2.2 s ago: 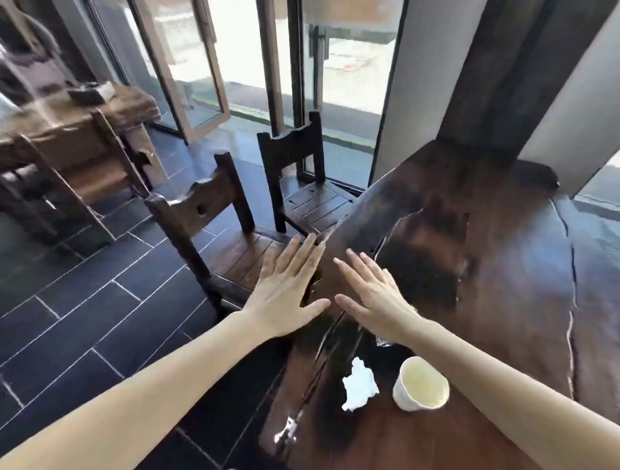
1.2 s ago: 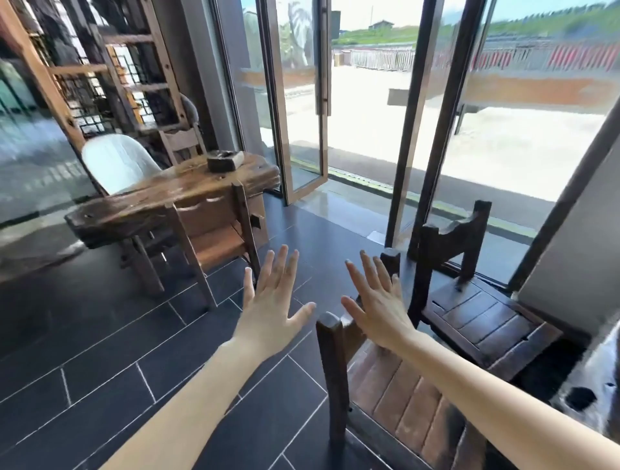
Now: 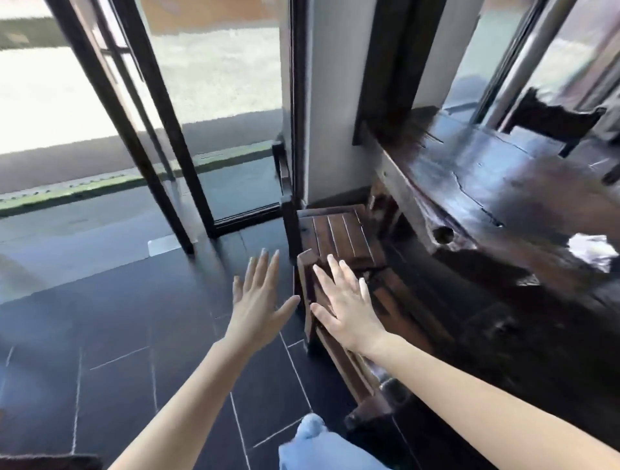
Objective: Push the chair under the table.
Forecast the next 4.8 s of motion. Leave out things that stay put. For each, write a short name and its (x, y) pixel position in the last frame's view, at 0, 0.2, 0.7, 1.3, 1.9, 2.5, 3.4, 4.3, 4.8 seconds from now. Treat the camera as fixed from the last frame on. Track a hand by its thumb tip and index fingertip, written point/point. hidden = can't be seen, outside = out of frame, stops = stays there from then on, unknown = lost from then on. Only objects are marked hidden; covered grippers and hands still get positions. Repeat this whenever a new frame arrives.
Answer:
wooden chair with dark seat edges: (373, 325) (373, 325) (373, 325) (368, 330) (366, 333) (395, 314) (422, 298) (414, 293) (412, 294)
left hand: (298, 292)/(276, 247) (282, 269)/(266, 225) (304, 261)/(308, 223) (325, 268)/(327, 242) (310, 271)/(331, 255) (348, 261)/(366, 244) (383, 242)/(397, 234) (368, 232)/(389, 226) (369, 235)/(389, 228)
right hand: (314, 301)/(317, 263) (314, 281)/(323, 250) (312, 278)/(333, 256) (378, 353)/(408, 364) (370, 396)/(399, 370) (421, 356)/(444, 339) (464, 335)/(477, 321) (443, 322)/(458, 313) (457, 313)/(457, 315)

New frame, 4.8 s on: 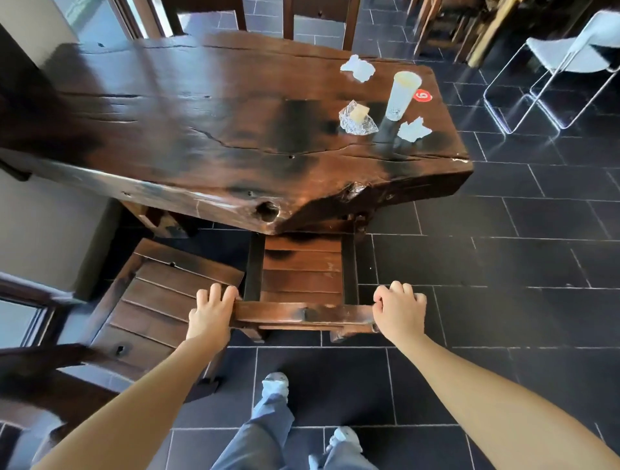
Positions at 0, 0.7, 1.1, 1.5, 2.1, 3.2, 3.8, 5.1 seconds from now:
wooden chair with dark seat edges: (302, 289) (301, 290) (301, 291) (305, 295) (305, 287) (324, 281) stops
wooden chair with knotted seat: (140, 334) (140, 334) (140, 334) (140, 334) (140, 334) (140, 334) (143, 330) (166, 293)
left hand: (226, 323)/(235, 291) (222, 311)/(230, 284) (230, 313)/(233, 287) (236, 334)/(240, 304) (247, 342)/(239, 309) outside outside outside
right hand: (379, 303)/(379, 303) (373, 302)/(369, 305) (377, 301)/(374, 310) (392, 300)/(389, 309) (387, 299)/(386, 304) (56, 399)/(59, 359) (23, 461)/(59, 419) (124, 358)/(129, 350)

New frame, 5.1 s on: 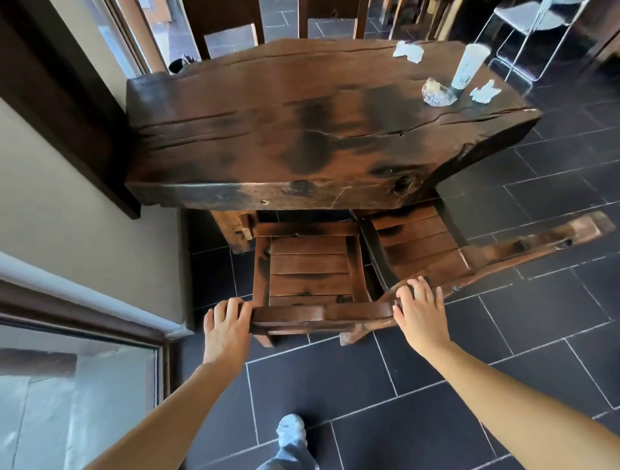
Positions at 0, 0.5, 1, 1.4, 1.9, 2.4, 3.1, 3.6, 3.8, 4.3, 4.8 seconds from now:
wooden chair with knotted seat: (310, 289) (313, 266) (318, 259) (318, 257) (320, 262) (321, 259) (321, 273) (315, 269) (314, 267) (314, 265) (310, 262)
left hand: (241, 351)/(249, 314) (262, 308)/(268, 275) (287, 301)/(288, 271) (290, 293)/(287, 259) (287, 288)/(281, 265) (289, 287)/(286, 272) (297, 305)/(292, 295) (282, 296)/(293, 277) (281, 291)/(289, 274) (283, 291)/(290, 276) (395, 238)/(377, 225)
right hand: (402, 317)/(407, 307) (402, 255)/(408, 241) (410, 234)/(415, 220) (426, 252)/(410, 229) (424, 247)/(405, 224) (430, 250)/(408, 230) (435, 266)/(411, 247) (421, 259)/(390, 241) (417, 255)/(386, 236) (413, 259)/(389, 240) (427, 227)/(418, 222)

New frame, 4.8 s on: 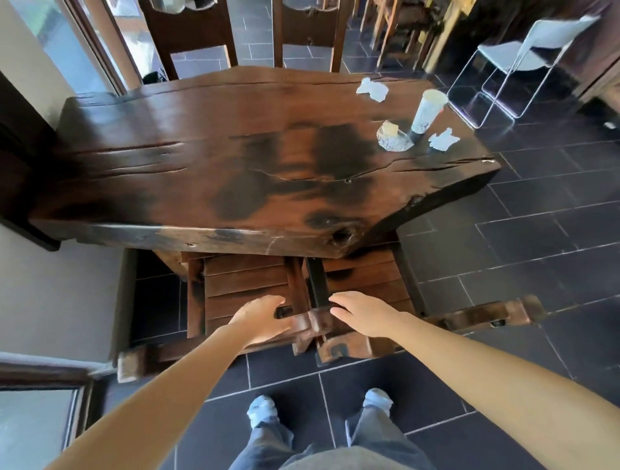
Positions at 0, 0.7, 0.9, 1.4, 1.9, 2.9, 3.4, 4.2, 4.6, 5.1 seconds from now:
wooden chair with dark seat edges: (373, 291) (379, 305) (380, 302) (382, 308) (381, 299) (386, 294) (376, 299) stops
wooden chair with knotted seat: (242, 305) (242, 305) (242, 305) (242, 305) (242, 305) (252, 309) (249, 315) (252, 312) (254, 325) (263, 329)
left hand: (292, 318)/(283, 296) (377, 355)/(373, 311) (375, 352)/(375, 328) (387, 360)/(381, 330) (374, 346)/(368, 310) (284, 355)/(272, 317) (273, 331)/(288, 314) (275, 335)/(287, 316) (271, 357)/(284, 344) (338, 367)/(334, 310)
right hand: (332, 306)/(330, 294) (509, 322)/(502, 292) (511, 320)/(510, 299) (520, 330)/(499, 292) (508, 308)/(494, 282) (397, 336)/(378, 299) (372, 348)/(357, 319) (357, 345)/(345, 312) (358, 348)/(349, 319) (356, 349)/(345, 315)

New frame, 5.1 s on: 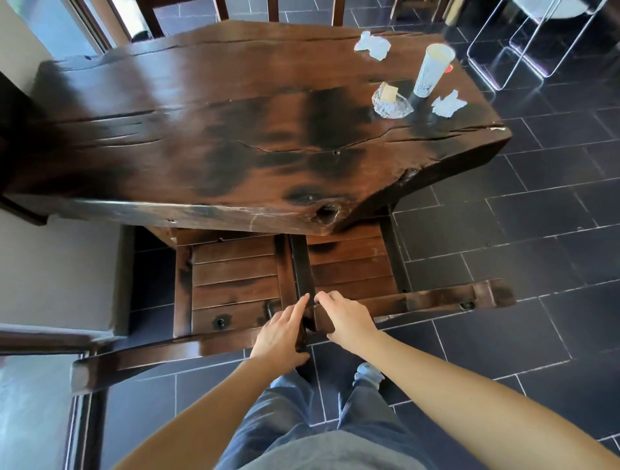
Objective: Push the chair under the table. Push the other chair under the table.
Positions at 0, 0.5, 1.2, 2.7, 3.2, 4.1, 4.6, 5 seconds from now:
wooden chair with dark seat edges: (356, 283) (356, 287) (388, 279) stops
left hand: (305, 351)/(305, 293) (302, 343)/(315, 303) (345, 294)/(339, 264) outside outside outside outside outside
right hand: (325, 333)/(316, 298) (333, 338)/(320, 306) (373, 317)/(371, 281) outside outside outside outside outside

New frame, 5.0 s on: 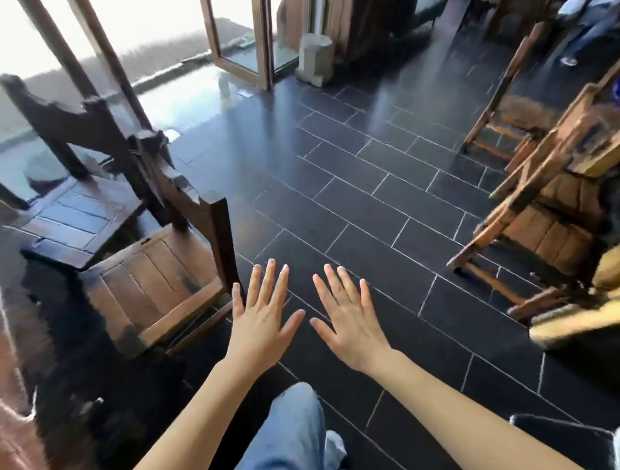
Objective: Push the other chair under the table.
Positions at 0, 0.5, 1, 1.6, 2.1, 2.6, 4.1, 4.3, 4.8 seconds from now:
wooden chair with light seat edges: (170, 266) (170, 266) (170, 266) (170, 266) (170, 266) (171, 266) (143, 288) (134, 293) (131, 294)
left hand: (305, 306)/(284, 260) (267, 153)/(248, 131) (211, 114)/(185, 95) (145, 135)/(109, 138) (151, 138)/(117, 137) (221, 195)/(190, 204) (182, 226)/(153, 229) (167, 228)/(139, 232) (164, 229)/(135, 233)
right hand: (314, 315)/(317, 274) (280, 155)/(279, 134) (230, 102)/(219, 92) (143, 122)/(113, 110) (139, 129)/(105, 128) (164, 142)/(141, 149) (125, 168)/(104, 172) (109, 171)/(89, 177) (105, 173)/(79, 178)

